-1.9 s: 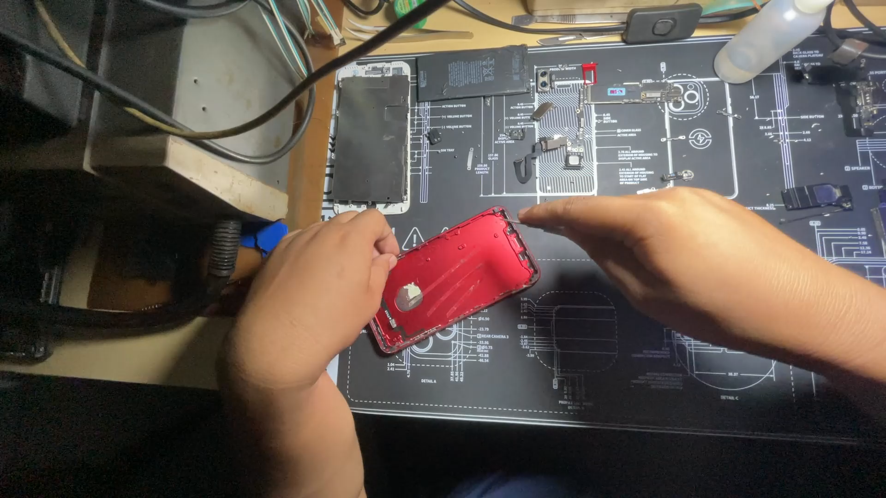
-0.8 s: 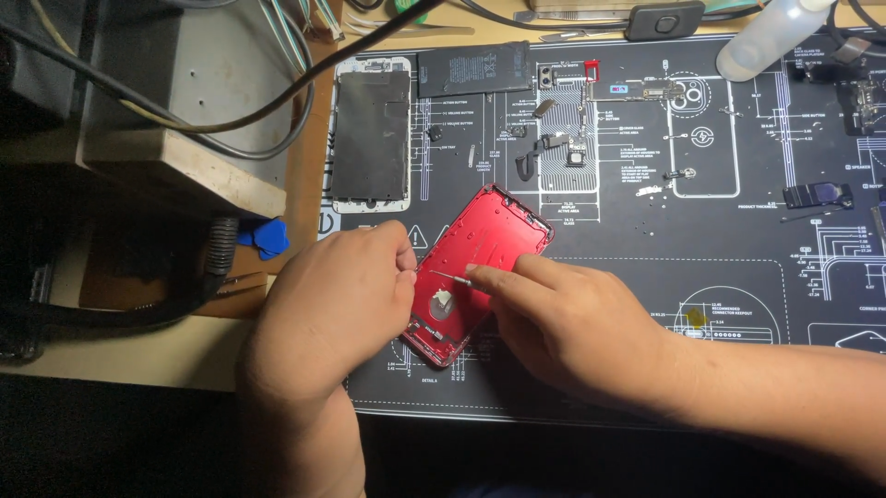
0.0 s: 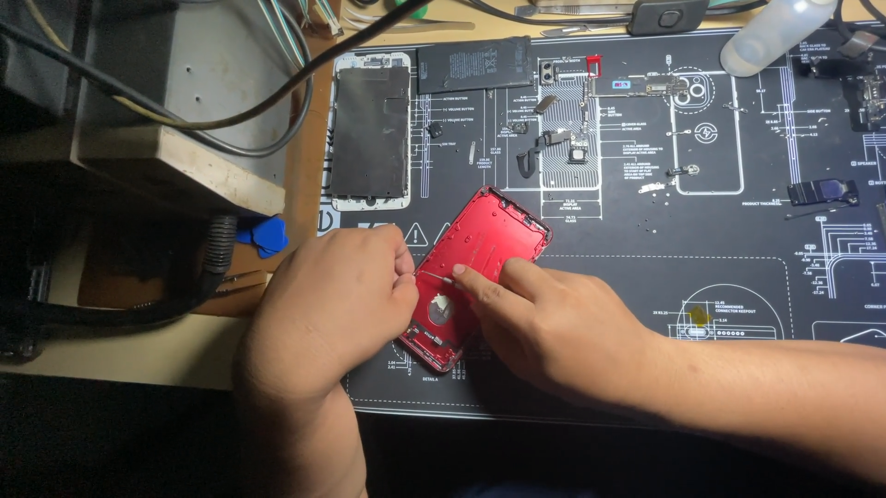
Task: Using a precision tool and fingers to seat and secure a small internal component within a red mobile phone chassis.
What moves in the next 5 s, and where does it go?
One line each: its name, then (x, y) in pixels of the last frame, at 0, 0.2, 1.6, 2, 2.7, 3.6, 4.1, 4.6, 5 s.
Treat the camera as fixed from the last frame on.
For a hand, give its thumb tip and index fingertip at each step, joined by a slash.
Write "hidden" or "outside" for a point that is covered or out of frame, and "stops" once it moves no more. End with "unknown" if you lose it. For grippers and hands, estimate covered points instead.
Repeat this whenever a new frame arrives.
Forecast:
silver precision screwdriver: (447, 281) (447, 282) (439, 283) (438, 283) (434, 282) (437, 286) (435, 286) stops
left hand: (394, 273)/(395, 287) (395, 272)/(397, 286) (395, 280)/(411, 275) (396, 281)/(412, 273) (395, 279)/(411, 275) (397, 278)/(406, 284) stops
right hand: (490, 317)/(462, 277) (491, 314)/(466, 278) (494, 321)/(455, 281) (494, 320)/(457, 280) (486, 316)/(447, 282) (482, 320)/(456, 295) (482, 322)/(451, 291) (479, 320)/(441, 278) (455, 320)/(443, 280)

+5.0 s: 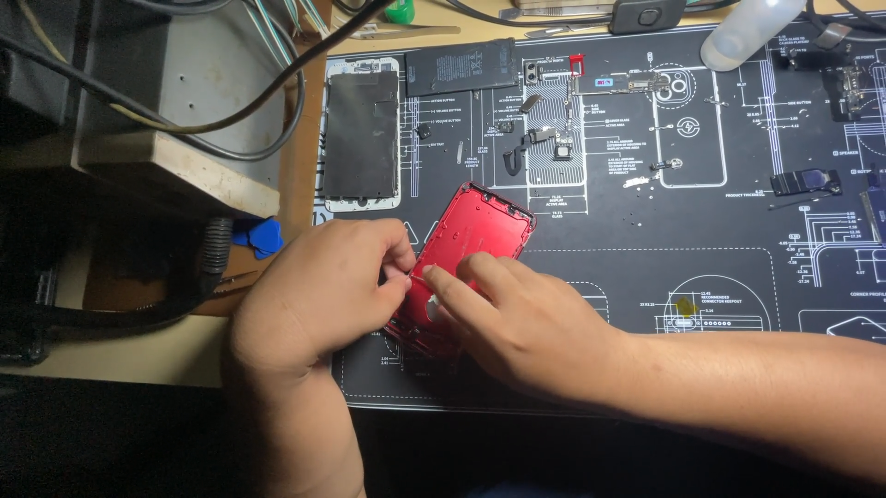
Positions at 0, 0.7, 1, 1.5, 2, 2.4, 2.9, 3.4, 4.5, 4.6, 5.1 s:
red phone chassis: (455, 270) (455, 269) (455, 272) (455, 271) (454, 270) (454, 274) (455, 279) (453, 293) stops
silver precision screwdriver: (419, 281) (418, 279) (417, 281) (418, 280) (415, 279) (428, 283) (497, 177) (565, 136) (553, 161) (526, 186) (476, 218)
left hand: (390, 278)/(399, 280) (391, 276)/(400, 279) (389, 277)/(401, 279) (391, 277)/(398, 278) (389, 276)/(396, 281) (391, 276)/(402, 283) (394, 294)/(404, 277) (389, 276)/(410, 279) (413, 245)/(417, 245) (427, 238)/(429, 231) (441, 224)/(436, 210)
right hand: (444, 313)/(432, 274) (447, 305)/(431, 273) (453, 312)/(430, 275) (449, 305)/(432, 281) (461, 307)/(433, 279) (451, 311)/(447, 282) (531, 201)/(518, 175) (624, 140)/(602, 154) (585, 150)/(575, 165) (548, 186)/(537, 173) (508, 228)/(498, 213)

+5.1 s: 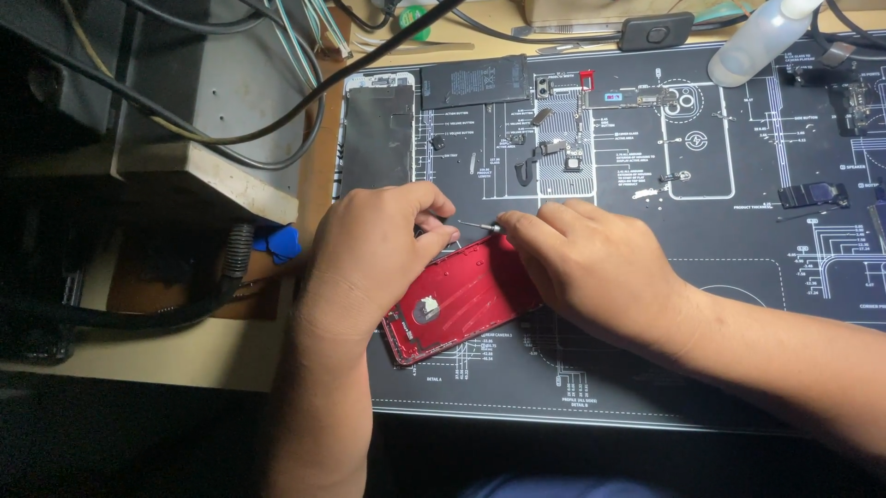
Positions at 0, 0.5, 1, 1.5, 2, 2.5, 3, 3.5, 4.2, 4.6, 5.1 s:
silver precision screwdriver: (487, 227) (485, 232) (484, 232) (484, 232) (487, 227) (520, 191) (472, 268) (446, 313) stops
left hand: (453, 232)/(448, 219) (456, 233)/(453, 224) (453, 229)/(452, 235) (453, 230)/(451, 235) (439, 235)/(443, 231) (420, 251)/(425, 262) (412, 266)/(410, 259) (413, 291)/(415, 280) stops
right hand: (519, 236)/(509, 222) (524, 242)/(507, 227) (528, 245)/(506, 229) (528, 245)/(504, 228) (518, 242)/(506, 223) (551, 194)/(533, 179) (514, 278)/(490, 256) (489, 329)/(460, 302) stops

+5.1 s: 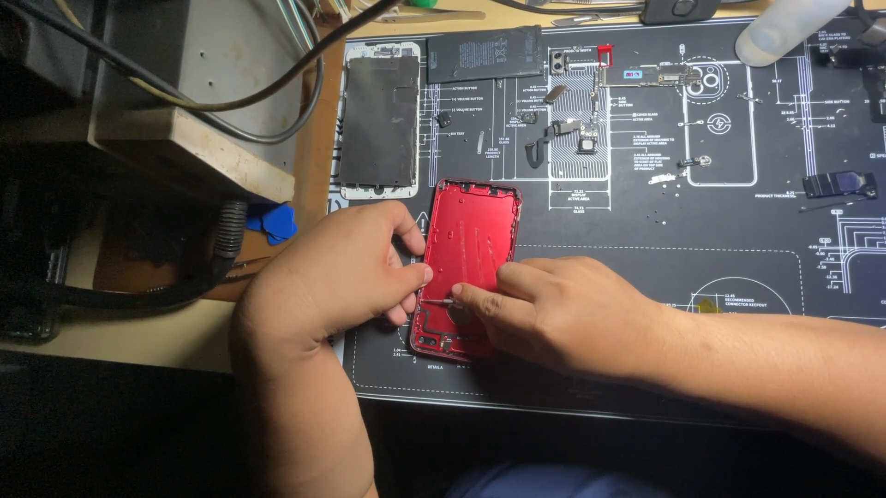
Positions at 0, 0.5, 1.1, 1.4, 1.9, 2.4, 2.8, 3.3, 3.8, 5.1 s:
silver precision screwdriver: (444, 302) (446, 301) (441, 302) (438, 302) (433, 304) (434, 304) (434, 304) (432, 304) (433, 305) (477, 274)
left hand: (415, 272)/(420, 263) (417, 272)/(420, 261) (414, 270)/(416, 262) (415, 269)/(417, 261) (410, 270)/(417, 262) (415, 270)/(416, 262) (415, 269)/(415, 262) (414, 268)/(416, 263) (415, 269)/(415, 262) (422, 290)/(414, 262)
right hand: (489, 318)/(457, 288) (490, 320)/(458, 287) (486, 327)/(461, 294) (481, 332)/(457, 297) (479, 325)/(451, 305) (485, 319)/(449, 295) (493, 314)/(455, 297) (481, 322)/(446, 293) (491, 318)/(451, 298) (510, 297)/(499, 263)

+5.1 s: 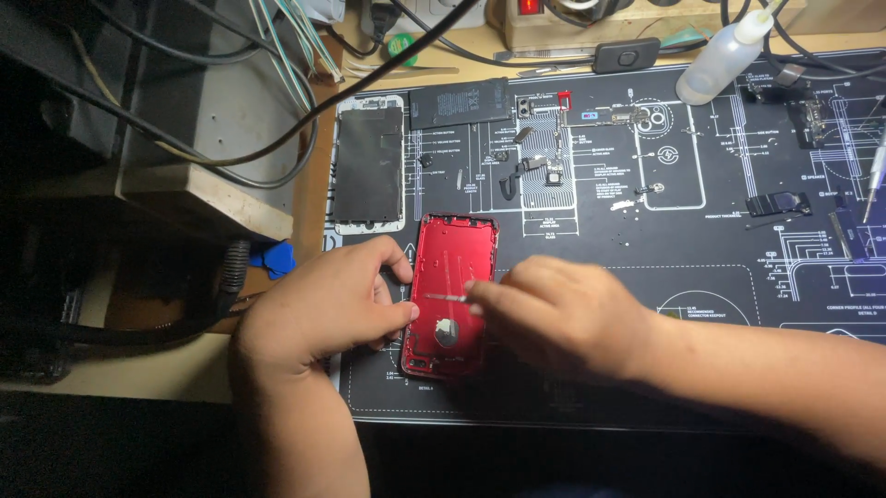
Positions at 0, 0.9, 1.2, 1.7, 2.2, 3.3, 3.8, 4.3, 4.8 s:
silver precision screwdriver: (457, 297) (549, 203) (547, 203) (534, 225) (477, 290) (470, 297) (471, 305) stops
left hand: (410, 315)/(403, 290) (407, 313)/(402, 291) (407, 313)/(403, 289) (417, 277)/(407, 284) (419, 289)/(424, 274) (429, 292)/(431, 288) (426, 292)/(427, 293) (425, 303)/(426, 301) (428, 303)/(424, 306)
right hand: (487, 316)/(476, 286) (570, 214)/(598, 220) (564, 214)/(595, 221) (544, 232)/(558, 233) (497, 295)/(492, 290) (493, 302)/(485, 295) (496, 313)/(488, 305) stops

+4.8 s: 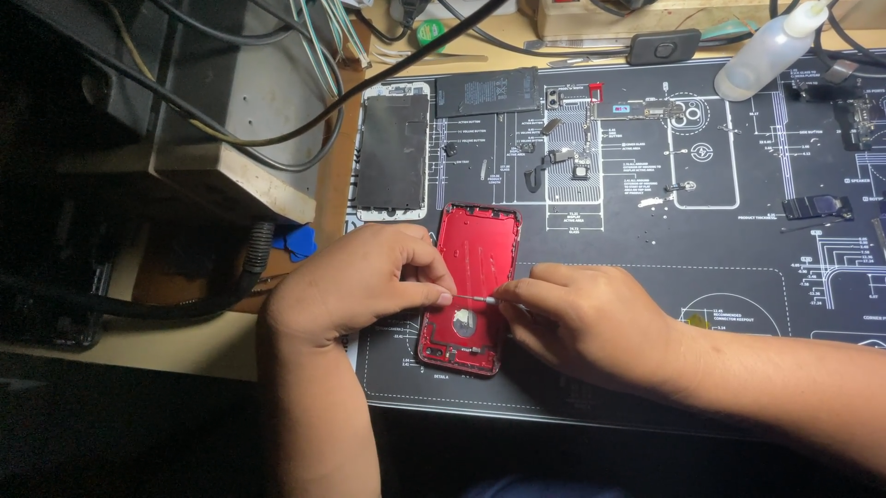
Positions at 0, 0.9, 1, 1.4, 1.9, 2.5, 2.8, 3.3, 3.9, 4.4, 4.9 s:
silver precision screwdriver: (486, 299) (484, 300) (484, 300) (486, 299) (460, 329) (462, 322) (477, 306) (472, 297) (472, 298) (463, 313) (467, 293)
left hand: (448, 293)/(445, 295) (451, 298)/(443, 300) (449, 299)/(442, 299) (443, 294)/(441, 292) (438, 303)/(426, 278) stops
right hand: (515, 313)/(506, 303) (513, 313)/(505, 304) (514, 313)/(506, 305) (514, 309)/(506, 300) (499, 334)/(482, 323) (493, 332)/(473, 317) (502, 312)/(485, 302) (494, 303)/(478, 294) (493, 304)/(480, 295) (504, 315)/(479, 308) (503, 303)/(481, 294)

